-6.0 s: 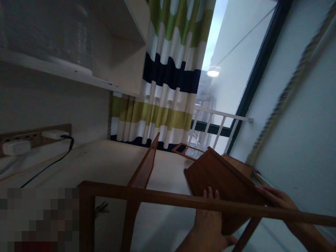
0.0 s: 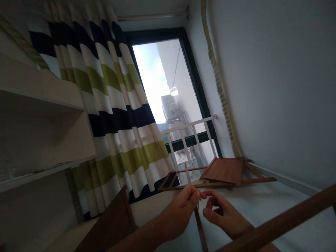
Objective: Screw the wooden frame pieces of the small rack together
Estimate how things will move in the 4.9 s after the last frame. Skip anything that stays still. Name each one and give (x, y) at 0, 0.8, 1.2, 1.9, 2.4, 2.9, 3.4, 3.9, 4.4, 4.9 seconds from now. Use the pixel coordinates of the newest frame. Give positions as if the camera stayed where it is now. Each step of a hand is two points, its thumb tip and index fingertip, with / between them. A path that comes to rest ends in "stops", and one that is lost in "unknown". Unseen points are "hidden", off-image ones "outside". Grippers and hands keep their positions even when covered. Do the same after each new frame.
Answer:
brown wooden shelf panel: (197, 217) (197, 217) (197, 217) (197, 217) (201, 235) outside outside outside outside outside
small metal screw: (201, 194) (197, 192) (198, 196) (206, 201) (217, 238) outside outside outside outside outside
left hand: (199, 193)/(203, 200) (200, 188)/(198, 199) (200, 191)/(197, 202) (195, 200)/(203, 205) outside/(213, 244) outside outside outside outside outside
right hand: (200, 209)/(200, 198) (196, 199)/(195, 196) (196, 202)/(194, 200) (208, 203)/(211, 206) unknown

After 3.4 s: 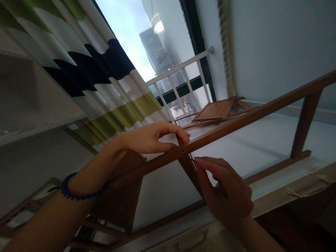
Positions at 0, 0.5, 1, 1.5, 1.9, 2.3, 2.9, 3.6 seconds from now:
brown wooden shelf panel: (186, 157) (181, 164) (181, 166) (177, 166) (170, 170) (165, 174) (161, 179) (160, 180)
small metal screw: (193, 159) (184, 156) (184, 156) (183, 154) (182, 154) (181, 156) (178, 159) (185, 156)
left hand: (177, 148)/(187, 148) (180, 150)/(189, 146) (180, 150)/(190, 147) (181, 151)/(191, 150) (180, 151)/(192, 151) (181, 153)/(190, 152) (183, 151)/(183, 160) (186, 151)/(183, 159)
right hand: (202, 170)/(198, 162) (190, 169)/(184, 168) (191, 164)/(184, 165) (189, 159)/(184, 160) (187, 160)/(184, 161) (183, 161)/(184, 162) (181, 165)/(185, 162) (186, 162)/(194, 157)

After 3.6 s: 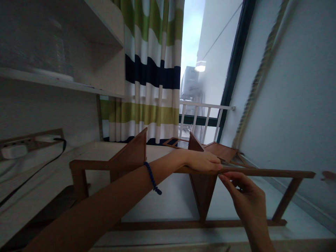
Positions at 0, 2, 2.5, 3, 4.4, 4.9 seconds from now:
brown wooden shelf panel: (200, 180) hidden (195, 165) (195, 166) stops
dark L-shaped hex key: hidden hidden (229, 179) (226, 177) (220, 183) (222, 175)

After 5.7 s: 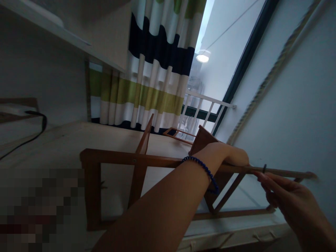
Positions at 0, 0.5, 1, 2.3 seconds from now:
dark L-shaped hex key: (261, 169) (254, 173) (254, 176) (253, 170)
right hand: (259, 175)/(257, 178) (258, 178)/(261, 174) (257, 181)/(254, 188) (251, 173)/(254, 192)

